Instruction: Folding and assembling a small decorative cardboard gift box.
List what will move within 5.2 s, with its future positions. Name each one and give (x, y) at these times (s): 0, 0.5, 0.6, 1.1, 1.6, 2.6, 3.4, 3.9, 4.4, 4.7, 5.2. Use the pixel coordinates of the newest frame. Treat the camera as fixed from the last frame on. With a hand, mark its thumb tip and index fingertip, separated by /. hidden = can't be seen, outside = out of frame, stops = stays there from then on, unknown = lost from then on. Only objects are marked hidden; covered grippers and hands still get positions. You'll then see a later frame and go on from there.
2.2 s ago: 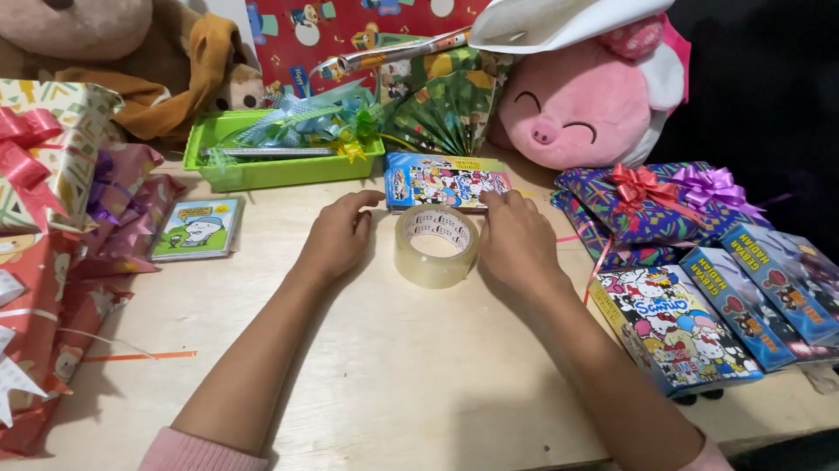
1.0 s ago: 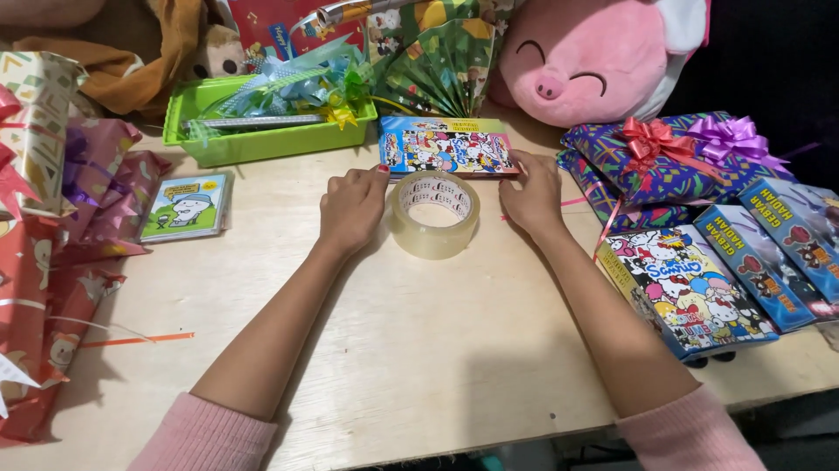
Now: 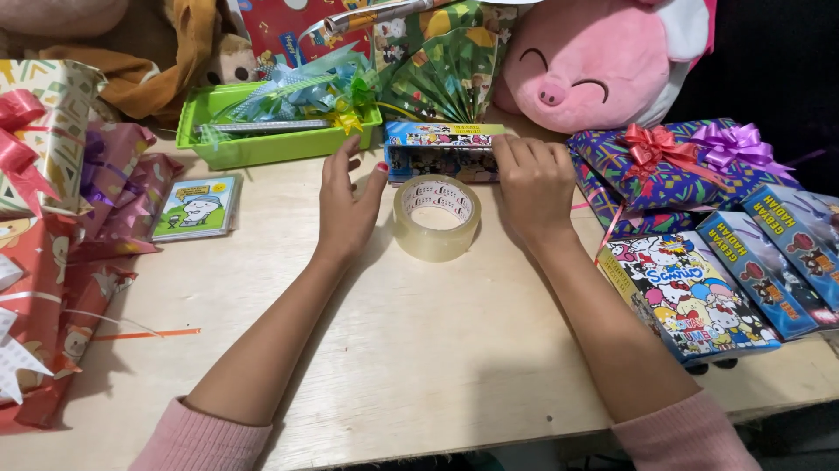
flat Sanrio cardboard gift box: (450, 147) (316, 135) (300, 134) (374, 182) (481, 226) (474, 233) (455, 212) (452, 198) (442, 227) (439, 232) (448, 251)
left hand: (384, 165)/(357, 138) (413, 189)/(284, 97) (420, 220)/(312, 88) (484, 279)/(284, 77) (512, 322)/(505, 168) (509, 368)/(509, 175) (490, 326)/(474, 148) (480, 312)/(431, 113) (477, 272)/(466, 157) (480, 281)/(458, 158) (497, 299)/(482, 176)
right hand: (505, 147)/(497, 140) (430, 200)/(426, 190) (439, 205)/(434, 194) (460, 225)/(441, 199) (428, 248)/(452, 131) (448, 271)/(504, 188) (431, 273)/(503, 156) (453, 299)/(456, 152) (454, 307)/(444, 156) (459, 306)/(460, 149) (474, 325)/(493, 161)

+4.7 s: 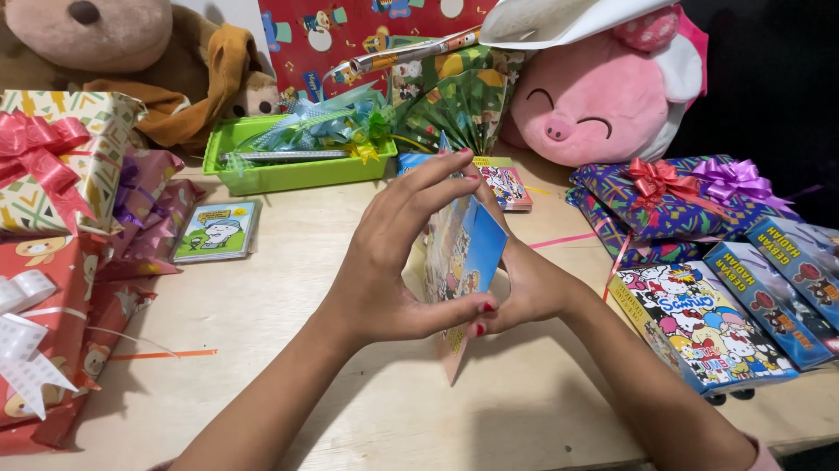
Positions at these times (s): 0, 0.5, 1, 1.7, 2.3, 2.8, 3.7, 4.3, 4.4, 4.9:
flat Sanrio cardboard gift box: (461, 251) (475, 268) (475, 266) (465, 267) (460, 268) (458, 266) (459, 266) (469, 258) (473, 258) (467, 267)
left hand: (497, 302)/(476, 184) (512, 321)/(498, 202) (511, 318)/(495, 202) (493, 311)/(492, 202) (476, 309)/(485, 213) (472, 308)/(479, 210) (473, 308)/(478, 211) (486, 344)/(457, 165) (490, 338)/(456, 165) (481, 343)/(477, 169)
right hand: (472, 330)/(472, 179) (490, 346)/(509, 187) (498, 346)/(505, 190) (494, 332)/(491, 197) (468, 313)/(499, 214) (471, 309)/(480, 244) (480, 319)/(511, 272) (523, 279)/(541, 281) (532, 280)/(549, 272) (530, 307)/(508, 283)

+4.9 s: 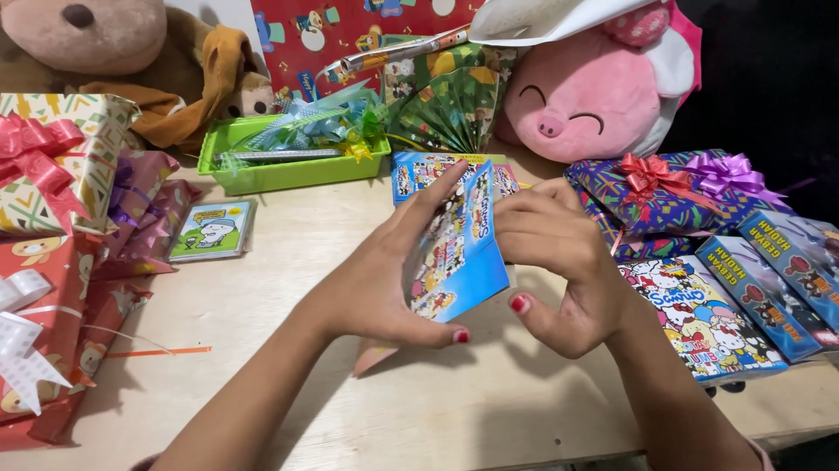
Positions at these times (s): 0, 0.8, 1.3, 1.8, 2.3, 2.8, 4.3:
flat Sanrio cardboard gift box: (452, 259) (439, 228) (438, 248) (439, 257) (442, 273) (443, 273) (444, 280)
left hand: (467, 334)/(462, 162) (464, 314)/(413, 135) (460, 319)/(427, 147) (437, 304)/(444, 164) (445, 318)/(458, 177) (445, 324)/(457, 181) (440, 325)/(465, 189)
right hand: (511, 296)/(494, 274) (448, 325)/(473, 153) (433, 326)/(464, 162) (432, 349)/(452, 174) (435, 323)/(447, 188) (438, 317)/(451, 188) (459, 359)/(456, 283)

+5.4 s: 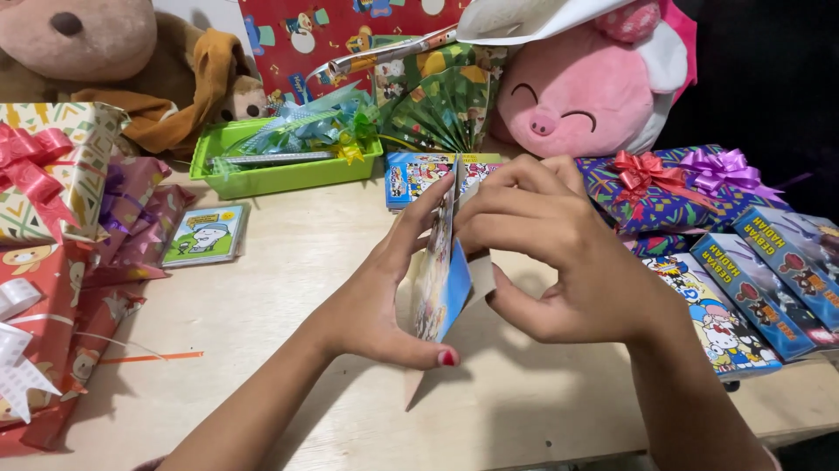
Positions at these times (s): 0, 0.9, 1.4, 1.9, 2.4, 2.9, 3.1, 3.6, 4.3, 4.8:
flat Sanrio cardboard gift box: (442, 275) (436, 257) (433, 278) (447, 291) (444, 291) (439, 285) (423, 245) (402, 232) (474, 246) (479, 277)
left hand: (460, 357)/(450, 177) (443, 295)/(423, 159) (452, 348)/(451, 178) (460, 375)/(468, 201) (448, 365)/(465, 198) (449, 353)/(462, 194) (451, 325)/(414, 153) (446, 278)/(339, 135) (403, 214)/(390, 160) (404, 251)/(386, 236)
right hand: (495, 268)/(466, 259) (469, 252)/(453, 213) (484, 310)/(466, 243) (544, 270)/(483, 258) (514, 280)/(513, 291) (504, 284)/(466, 284) (574, 203)/(483, 180) (403, 318)/(404, 204) (497, 221)/(503, 202) (489, 243)/(488, 241)

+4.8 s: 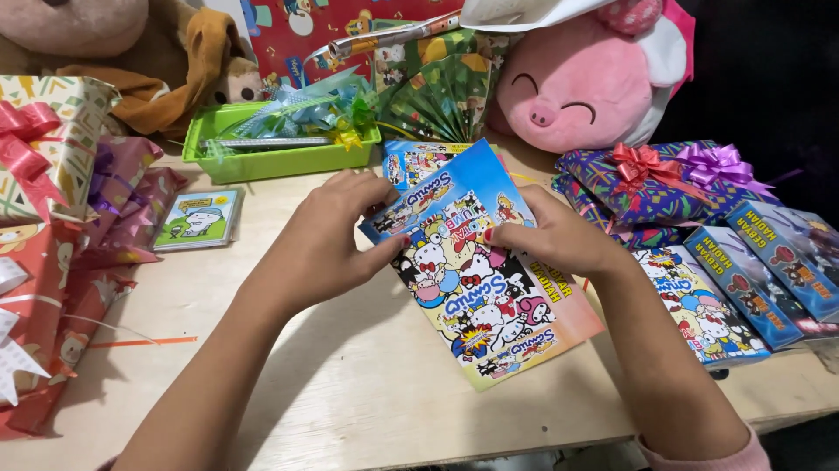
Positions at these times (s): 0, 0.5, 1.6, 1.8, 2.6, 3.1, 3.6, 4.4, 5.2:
flat Sanrio cardboard gift box: (480, 266) (496, 297) (493, 314) (470, 254) (416, 134) (421, 137) (415, 139) (434, 163) (412, 152)
left hand: (406, 237)/(388, 222) (406, 274)/(405, 250) (403, 292)/(410, 272) (384, 255)/(395, 221) (373, 200)/(358, 172) (375, 202)/(362, 174) (370, 195)/(368, 171) (374, 198)/(376, 175) (345, 182)/(340, 157)
right hand: (489, 232)/(488, 231) (483, 241)/(484, 254) (468, 249)/(456, 258) (520, 187)/(489, 161) (510, 166)/(531, 119) (514, 163)/(536, 140) (517, 167)/(526, 160) (481, 215)/(480, 202) (460, 237)/(458, 201)

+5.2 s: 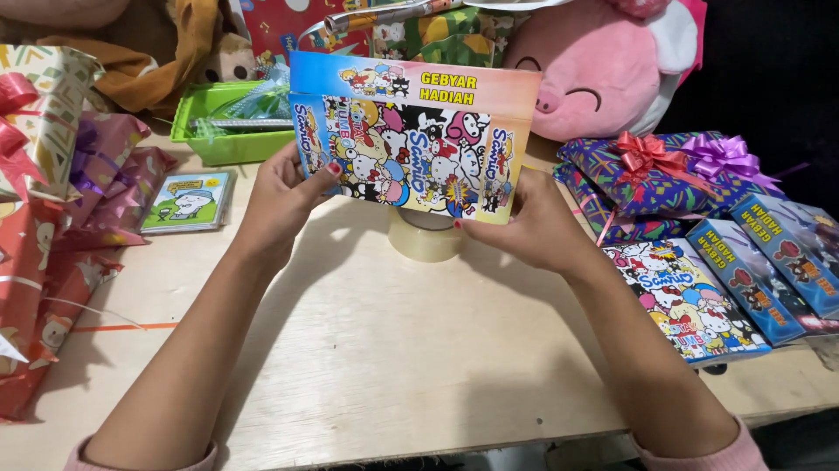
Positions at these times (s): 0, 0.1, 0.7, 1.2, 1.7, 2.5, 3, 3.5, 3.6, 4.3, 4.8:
flat Sanrio cardboard gift box: (412, 137) (416, 138) (423, 135) (425, 132) (411, 123) (440, 102) (346, 192) (327, 181) (324, 177) (334, 175) (381, 162)
left hand: (341, 167)/(337, 142) (344, 166)/(340, 142) (354, 166)/(350, 146) (351, 164)/(349, 144) (346, 160)/(342, 144) (329, 136)/(302, 116) (246, 147)/(307, 138) (224, 137)/(323, 106) (221, 135)/(318, 101) (256, 145)/(317, 132) (296, 146)/(304, 138)
right hand: (459, 227)/(459, 190) (461, 228)/(460, 189) (469, 221)/(468, 182) (467, 221)/(470, 189) (453, 221)/(453, 187) (498, 169)/(507, 127) (430, 254)/(447, 224) (438, 259)/(427, 243) (438, 257)/(427, 242) (424, 246)/(427, 238) (421, 246)/(431, 192)

